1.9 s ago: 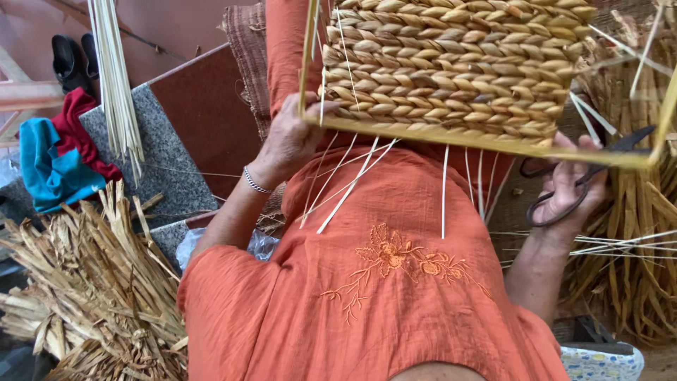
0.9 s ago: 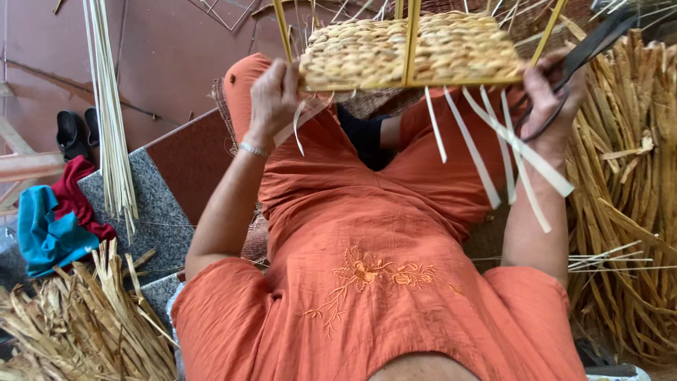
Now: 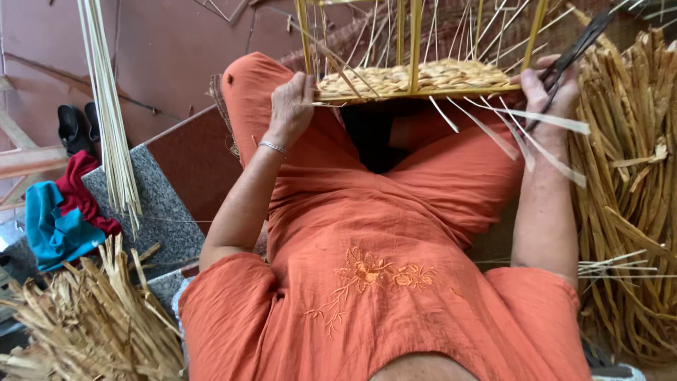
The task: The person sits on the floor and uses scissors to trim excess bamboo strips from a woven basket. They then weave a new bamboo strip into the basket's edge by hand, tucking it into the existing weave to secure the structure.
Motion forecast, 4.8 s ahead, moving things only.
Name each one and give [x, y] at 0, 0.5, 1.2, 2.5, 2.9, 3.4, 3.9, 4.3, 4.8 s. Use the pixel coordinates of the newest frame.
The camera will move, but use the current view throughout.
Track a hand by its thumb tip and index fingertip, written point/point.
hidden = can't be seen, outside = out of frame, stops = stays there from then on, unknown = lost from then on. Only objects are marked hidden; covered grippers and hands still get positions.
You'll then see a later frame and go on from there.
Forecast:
woven basket with yellow frame: [415, 58] [420, 53] [422, 53] [420, 40] [425, 42] [425, 51] [417, 49] [411, 46] [410, 46]
black metal scissors: [561, 66] [555, 67] [613, 98] [566, 242] stops
left hand: [312, 72]/[306, 85] [314, 67]/[311, 73] [432, 124]/[443, 65] [516, 65]/[506, 57] [471, 36]/[463, 37] [443, 78]/[445, 71] [447, 91]/[451, 83] [465, 62]/[473, 54] [465, 65]/[467, 63]
right hand: [529, 70]/[544, 61] [531, 57]/[546, 50] [594, 79]/[588, 77] [468, 74]/[519, 34] [469, 77]/[474, 67] [474, 77]/[478, 79] [481, 78]/[486, 84] [486, 72]/[487, 83] [493, 71]/[490, 81]

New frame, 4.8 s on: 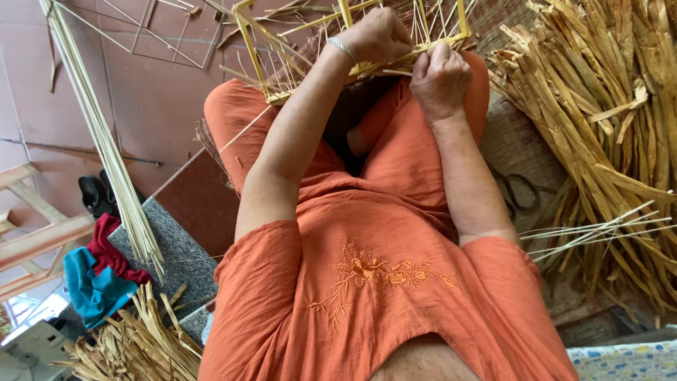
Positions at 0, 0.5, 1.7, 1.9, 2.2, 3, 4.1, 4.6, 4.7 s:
woven basket with yellow frame: [349, 44] [351, 44] [347, 39] [346, 33] [346, 30] [345, 30] [340, 45] stops
left hand: [406, 49]/[408, 47] [408, 37]/[400, 35] [384, 41]/outside [370, 39]/[355, 4] [381, 39]/[360, 8] [391, 1]/outside [300, 118]/[262, 84] [276, 121]/[244, 92] [280, 107]/[255, 79]
right hand: [431, 48]/[431, 58] [467, 33]/[471, 27] [442, 3]/[439, 9] outside outside outside [306, 98]/[299, 61] [305, 62]/[301, 59] [303, 66]/[298, 61]

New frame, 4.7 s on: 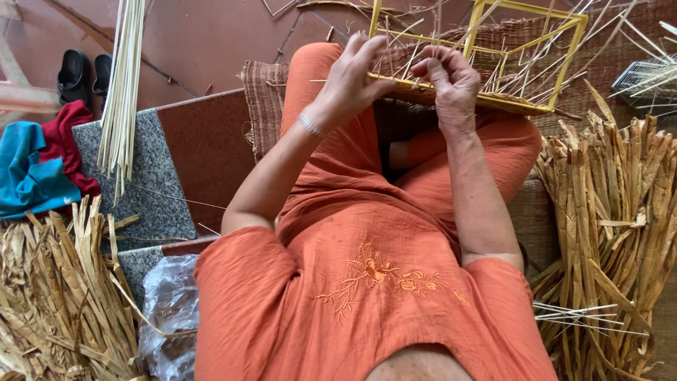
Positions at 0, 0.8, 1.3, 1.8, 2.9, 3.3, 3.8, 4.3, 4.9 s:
woven basket with yellow frame: [474, 61] [475, 69] [476, 71] [473, 76] stops
left hand: [390, 81]/[387, 44] [439, 64]/[435, 47] [435, 46]/[431, 42] [409, 70]/[400, 67] [413, 82]/[420, 80] [415, 85]/[411, 88] [414, 65]/[410, 60] [400, 25]/[399, 23] [392, 57]/[392, 54]
right hand: [431, 58]/[427, 52] [421, 74]/[417, 63] [424, 74]/[428, 67] [425, 93]/[427, 89] [423, 97]/[426, 104] [422, 93]/[424, 98] [462, 86]/[474, 65] [460, 92]/[473, 70] [440, 83]/[442, 87]

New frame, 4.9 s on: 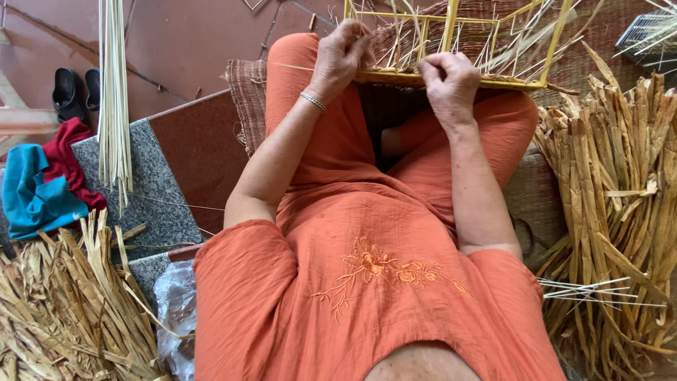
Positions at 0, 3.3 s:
woven basket with yellow frame: [453, 48] [483, 61]
left hand: [369, 37]/[369, 33] outside
right hand: [421, 60]/[424, 64] [616, 80]/[653, 49]

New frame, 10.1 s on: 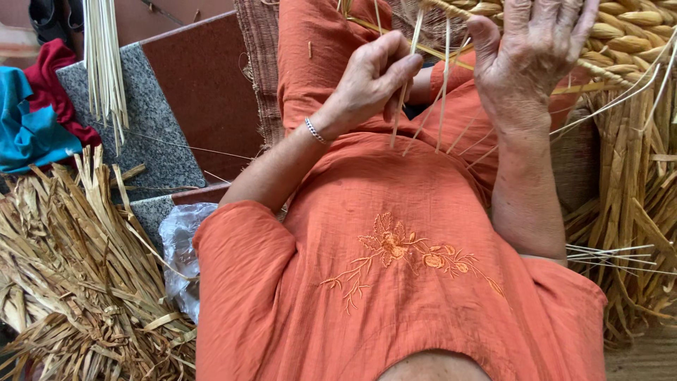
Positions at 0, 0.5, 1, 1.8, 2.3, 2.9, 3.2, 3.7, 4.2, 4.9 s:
woven basket with yellow frame: [561, 37] [565, 30] [555, 3] [554, 9] [540, 15] [532, 13] [549, 7] [550, 6] [534, 3] outside
left hand: [418, 58]/[406, 69] [416, 65]/[410, 74] [424, 27]/[430, 7] [430, 32]/[436, 34] [440, 52]/[439, 53] [433, 66]/[430, 66] [407, 66]/[410, 62] [403, 12]/[408, 23] [383, 15]/[379, 32] [390, 39]/[391, 45]
right hand: [475, 25]/outside [472, 25]/outside [442, 18]/outside outside [476, 12]/outside [466, 7]/outside outside outside [450, 10]/outside [426, 2]/outside

